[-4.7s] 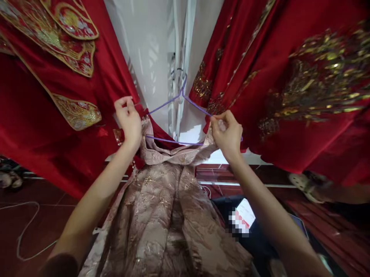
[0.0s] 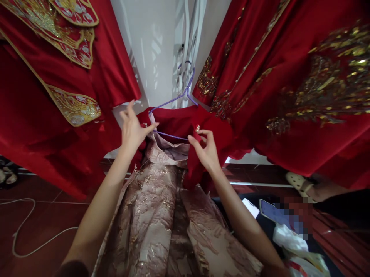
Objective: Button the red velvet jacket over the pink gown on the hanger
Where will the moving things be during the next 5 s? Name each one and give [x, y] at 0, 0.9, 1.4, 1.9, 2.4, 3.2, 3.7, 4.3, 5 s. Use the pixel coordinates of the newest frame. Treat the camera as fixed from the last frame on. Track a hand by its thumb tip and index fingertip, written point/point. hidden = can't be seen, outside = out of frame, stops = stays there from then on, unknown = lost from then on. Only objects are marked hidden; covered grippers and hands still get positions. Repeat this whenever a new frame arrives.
red velvet jacket: [182, 128] [181, 135] [182, 139] [182, 140] [181, 142] [181, 140] [182, 140] [181, 143] [180, 143]
left hand: [155, 125]/[138, 108] [172, 146]/[170, 146] [176, 142]/[173, 137] [176, 145]/[177, 140] [178, 144]/[179, 141] [181, 142]/[183, 140] [176, 143]/[184, 145] [168, 161]/[163, 153] [160, 156]/[156, 152]
right hand: [193, 138]/[198, 133] [186, 150]/[186, 138] [186, 142]/[187, 133] [181, 139]/[185, 131] [184, 142]/[187, 126] [182, 140]/[187, 124] [203, 154]/[212, 148] [174, 162]/[178, 156] [167, 156]/[166, 153]

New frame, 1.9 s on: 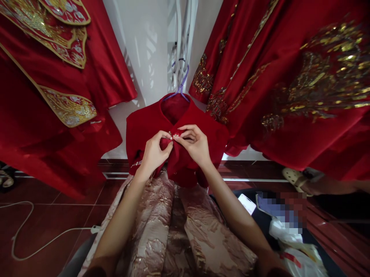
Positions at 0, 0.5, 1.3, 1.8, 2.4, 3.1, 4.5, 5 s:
left hand: [172, 143]/[172, 139] [173, 143]/[175, 140] [176, 141]/[178, 138] [172, 142]/[180, 143] [164, 160]/[159, 152] [157, 155]/[152, 152] [167, 171]/[158, 160] [152, 166]/[133, 154]
right hand: [176, 138]/[180, 130] [179, 140]/[182, 124] [178, 138]/[182, 123] [198, 152]/[207, 146] [170, 161]/[174, 154] [163, 155]/[163, 152] [172, 168]/[170, 165] [169, 170]/[170, 165]

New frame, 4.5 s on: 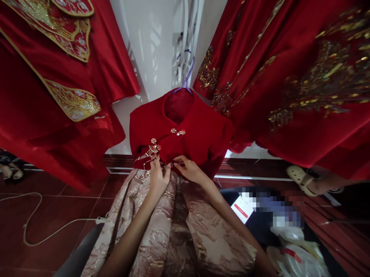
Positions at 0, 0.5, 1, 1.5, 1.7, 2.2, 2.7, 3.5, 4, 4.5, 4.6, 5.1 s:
left hand: [170, 166]/[162, 156] [156, 162]/[137, 149] [161, 159]/[146, 146] [151, 159]/[142, 149] [151, 159]/[142, 149] [152, 161]/[147, 158] [160, 164]/[156, 162] [159, 166]/[159, 162] [160, 167]/[160, 163] stops
right hand: [175, 164]/[173, 161] [172, 166]/[173, 161] [167, 170]/[170, 166] [172, 169]/[175, 166] [172, 169]/[175, 167] [175, 170]/[177, 167] [166, 164]/[169, 162] [161, 161]/[162, 161] [163, 162]/[163, 162] [165, 162]/[164, 161] [165, 163]/[165, 161] [175, 161]/[172, 160]

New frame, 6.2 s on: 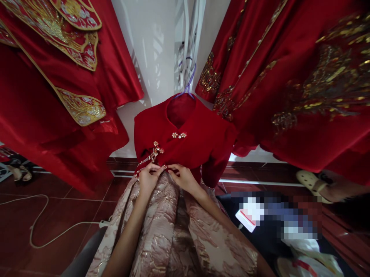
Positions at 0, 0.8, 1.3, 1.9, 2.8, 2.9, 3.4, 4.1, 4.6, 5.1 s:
red velvet jacket: [182, 140] [183, 140] [183, 140] [183, 140] [186, 141] [185, 142] [183, 125] [187, 120] [189, 125] [187, 143]
pink brocade gown: [176, 219] [176, 219] [176, 219] [176, 219] [176, 219] [176, 219] [176, 219] [176, 219] [177, 212] [178, 205]
purple wire hanger: [185, 94] [185, 94] [185, 94] [185, 94] [185, 94] [185, 94] [185, 94] [185, 94] [187, 104] [189, 113]
left hand: [164, 169]/[161, 169] [158, 147]/[162, 150] [162, 148]/[160, 147] [172, 142]/[174, 144] [180, 136]/[180, 138] [179, 134]/[178, 136] [156, 125]/[152, 110] [144, 120]/[148, 110] [137, 121]/[141, 123] [151, 154]/[149, 155]
right hand: [170, 173]/[167, 168] [173, 179]/[174, 175] [174, 179]/[175, 175] [177, 178]/[184, 178] [183, 152]/[184, 156] [189, 131]/[187, 128] [182, 131]/[201, 118] [215, 121]/[222, 114] unknown

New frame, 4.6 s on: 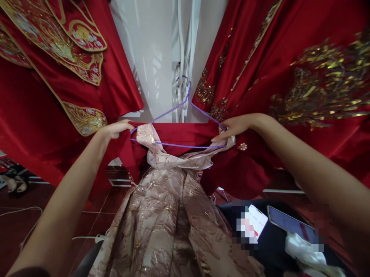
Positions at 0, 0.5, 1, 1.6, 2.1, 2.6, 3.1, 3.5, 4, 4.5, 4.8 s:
red velvet jacket: [186, 136] [185, 151] [141, 164] stops
pink brocade gown: [178, 219] [179, 214] [179, 212] [177, 210] [175, 220] [174, 217] [173, 215] [172, 216] [173, 210] [175, 211] [176, 211]
purple wire hanger: [183, 115] [185, 125] [185, 126] [186, 125] [191, 127] [191, 127] [191, 127] [191, 127] [185, 126] stops
left hand: [137, 131]/[141, 133] [150, 162]/[148, 164] [143, 120]/[146, 113] [145, 125]/[147, 127] [180, 157]/[178, 156] [188, 162]/[184, 158] [178, 157]/[175, 154] [184, 162]/[181, 160] [163, 135]/[165, 137] [136, 134]/[138, 138] [136, 130]/[138, 134]

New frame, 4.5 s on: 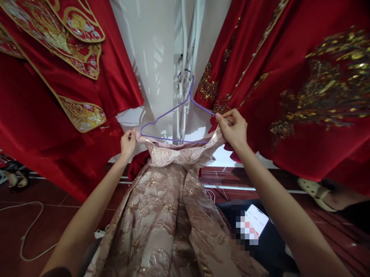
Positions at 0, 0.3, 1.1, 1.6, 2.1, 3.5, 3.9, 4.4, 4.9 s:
red velvet jacket: [138, 164] [138, 164] [138, 164] [136, 162] [135, 161] [139, 171] [134, 161] [134, 156] [154, 141]
left hand: [135, 131]/[138, 135] [135, 127]/[137, 131] [155, 120]/[154, 122] unknown
right hand: [218, 115]/[222, 120] [218, 116]/[224, 122] [218, 117]/[223, 123] [217, 118]/[224, 124] [218, 117]/[223, 123] [218, 118]/[223, 123] [217, 118]/[224, 124] [218, 118]/[225, 124] [214, 122]/[219, 128]

